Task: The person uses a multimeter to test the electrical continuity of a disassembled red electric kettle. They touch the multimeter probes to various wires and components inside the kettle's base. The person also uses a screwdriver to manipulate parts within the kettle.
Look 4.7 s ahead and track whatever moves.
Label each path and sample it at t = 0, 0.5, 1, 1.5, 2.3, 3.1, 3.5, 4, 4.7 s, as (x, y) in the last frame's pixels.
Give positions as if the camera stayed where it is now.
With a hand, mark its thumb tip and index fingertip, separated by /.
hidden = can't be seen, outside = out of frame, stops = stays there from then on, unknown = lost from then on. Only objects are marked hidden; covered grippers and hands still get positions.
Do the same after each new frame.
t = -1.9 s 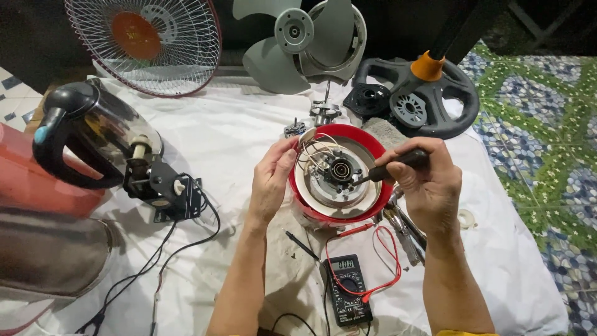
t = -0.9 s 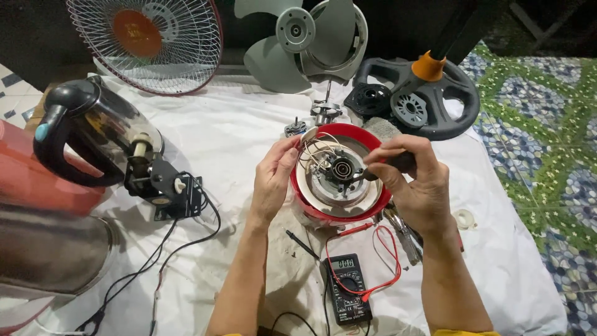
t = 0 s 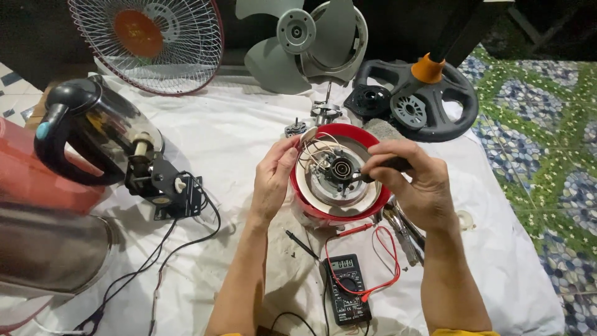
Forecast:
black-handled screwdriver: (381, 170) (382, 173) (378, 170) (375, 175) (373, 176) (370, 147) (360, 139) (346, 143) (339, 147)
right hand: (368, 170)/(369, 150) (371, 163)/(390, 164) (382, 165)/(382, 148) (386, 181)/(372, 163) (371, 179)/(375, 161) (363, 146)/(377, 132) (355, 136)/(364, 124) (331, 145)/(341, 129) (328, 145)/(326, 128)

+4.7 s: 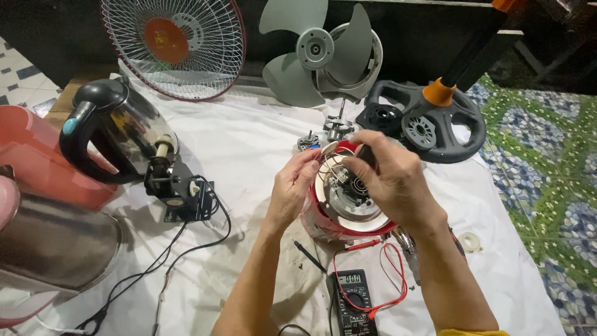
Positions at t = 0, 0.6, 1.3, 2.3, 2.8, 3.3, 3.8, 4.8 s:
black-handled screwdriver: (362, 159) (371, 162) (381, 164) (380, 164) (403, 171) (522, 165) (432, 204) (401, 246)
red plastic kettle shell: (347, 231) (347, 233) (348, 231) (348, 229) (337, 227) (349, 227) (356, 227) (340, 188)
steel kettle body with red lid and handle: (353, 193) (352, 198) (352, 195) (353, 191) (345, 190) (353, 189) (356, 206) (324, 218)
left hand: (316, 162)/(323, 149) (317, 164)/(324, 152) (317, 162)/(324, 149) (315, 162)/(323, 149) (311, 162)/(319, 150) (286, 157)/(295, 149) (316, 171)/(317, 166) (283, 188)/(297, 176)
right hand: (351, 156)/(351, 140) (344, 169)/(359, 152) (349, 161)/(360, 157) (369, 166)/(362, 148) (367, 175)/(360, 156) (485, 153)/(486, 150) (398, 215)/(392, 184) (368, 241)/(377, 204)

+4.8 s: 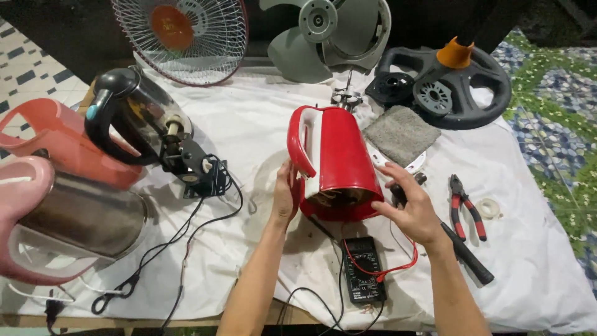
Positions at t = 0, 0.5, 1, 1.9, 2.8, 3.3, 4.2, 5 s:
red plastic kettle shell: (343, 157) (339, 155) (356, 156) (340, 157) (331, 157) (356, 152) (361, 150) (371, 160)
steel kettle body with red lid and handle: (328, 187) (323, 183) (317, 164) (307, 174) (300, 170) (317, 163) (304, 161) (300, 197)
left hand: (288, 160)/(302, 148) (320, 159)/(307, 148) (294, 167)/(290, 161) (322, 198)/(312, 165) (286, 153)/(266, 133) (283, 154)/(276, 139) (270, 168)/(269, 160) (264, 182)/(261, 155)
right hand: (372, 206)/(379, 169) (352, 183)/(360, 163) (389, 173)/(392, 164) (382, 183)/(383, 168) (364, 167)/(352, 151) (384, 161)/(381, 143) (387, 161)/(388, 142) (403, 162)/(409, 142)

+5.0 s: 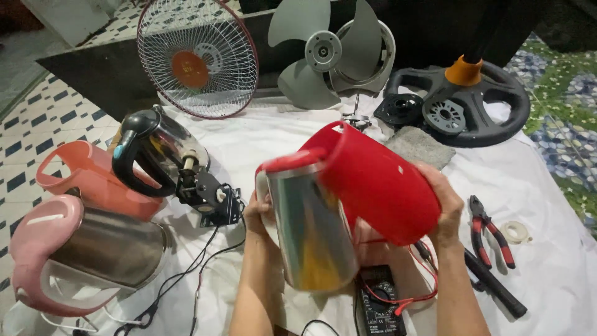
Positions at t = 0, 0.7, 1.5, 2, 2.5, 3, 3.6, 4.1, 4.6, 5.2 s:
red plastic kettle shell: (378, 185) (392, 200) (403, 209) (420, 190) (421, 134) (341, 115) (327, 129) (320, 128) (233, 124) (250, 146)
steel kettle body with red lid and handle: (310, 222) (320, 234) (312, 235) (314, 241) (312, 222) (324, 218) (327, 205) (332, 208) (333, 205) (324, 204)
left hand: (274, 209)/(270, 182) (280, 230)/(288, 188) (321, 271)/(335, 261) (281, 263)/(279, 244) (269, 225)/(254, 200) (287, 224)/(275, 211) (293, 219)/(288, 213) (294, 214)/(289, 210) (293, 214)/(288, 210) (288, 211)/(267, 200)
right hand: (412, 185)/(417, 164) (420, 200)/(426, 181) (469, 150)/(460, 160) (473, 152)/(459, 153) (493, 138)/(477, 141) (392, 97)/(391, 96) (391, 170)/(393, 157) (346, 129)/(349, 124) (254, 121)/(258, 116) (373, 228)/(372, 198)

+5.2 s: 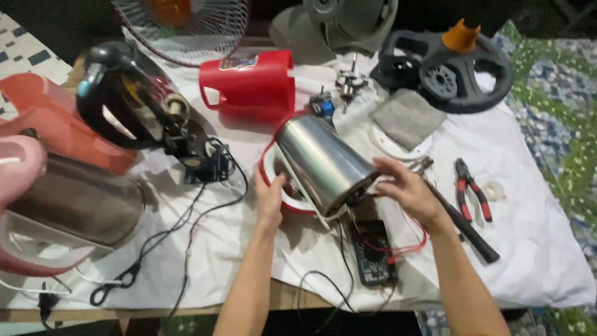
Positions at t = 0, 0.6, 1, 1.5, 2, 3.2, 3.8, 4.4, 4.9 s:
red plastic kettle shell: (248, 86) (248, 86) (248, 86) (248, 86) (242, 99) (231, 88) stops
steel kettle body with red lid and handle: (320, 166) (338, 146) stops
red multimeter probe: (384, 194) (384, 194) (384, 194) (384, 194) (384, 194) (384, 194) (381, 196) (419, 201) (402, 197)
black multimeter probe: hidden hidden (328, 209) (328, 209) (328, 209) (328, 209) (328, 209) (305, 211) (299, 221)
left hand: (285, 171)/(259, 161) (281, 142)/(278, 138) (287, 158)/(281, 149) (328, 198)/(309, 164) (283, 119)/(294, 88) (273, 152)/(267, 140) (320, 215)/(317, 211) (326, 231)/(323, 225) (290, 232)/(291, 230)
right hand: (375, 188)/(374, 159) (385, 175)/(385, 159) (387, 183)/(388, 170) (394, 202)/(392, 204) (396, 209)/(393, 207) (415, 208)/(414, 207) (404, 195)/(392, 193) (408, 197)/(404, 195) (392, 195)/(388, 188)

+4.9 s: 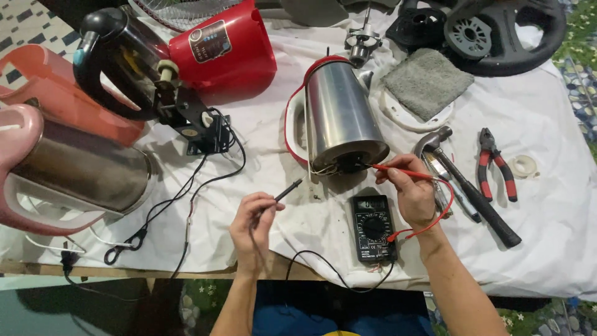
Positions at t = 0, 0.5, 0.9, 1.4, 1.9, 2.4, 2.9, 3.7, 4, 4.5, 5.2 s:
red multimeter probe: (401, 172) (400, 159) (391, 165) (392, 167) (392, 168) (393, 169) (388, 172) (386, 162) (386, 162) (385, 168) (392, 169)
black multimeter probe: (283, 194) (308, 168) (312, 160) (309, 170) (310, 170) (311, 171) (308, 171) (295, 165) (295, 165) (305, 172) (303, 168)
left hand: (274, 206)/(275, 203) (305, 166)/(305, 161) (309, 155)/(315, 153) (316, 169)/(318, 166) (317, 171)/(317, 166) (315, 171)/(315, 167) (313, 168)/(314, 168) (296, 165)/(299, 163) (297, 165)/(299, 163) (310, 169)/(312, 168) (307, 167)/(309, 168)
right hand: (391, 169)/(389, 162) (386, 157)/(383, 152) (384, 163)/(375, 159) (388, 167)/(382, 164) (391, 166)/(385, 164) (393, 165)/(387, 165) (386, 170)/(380, 170) (390, 169)/(384, 164) (390, 169)/(386, 162) (386, 170)/(380, 166) (384, 169)/(380, 165)

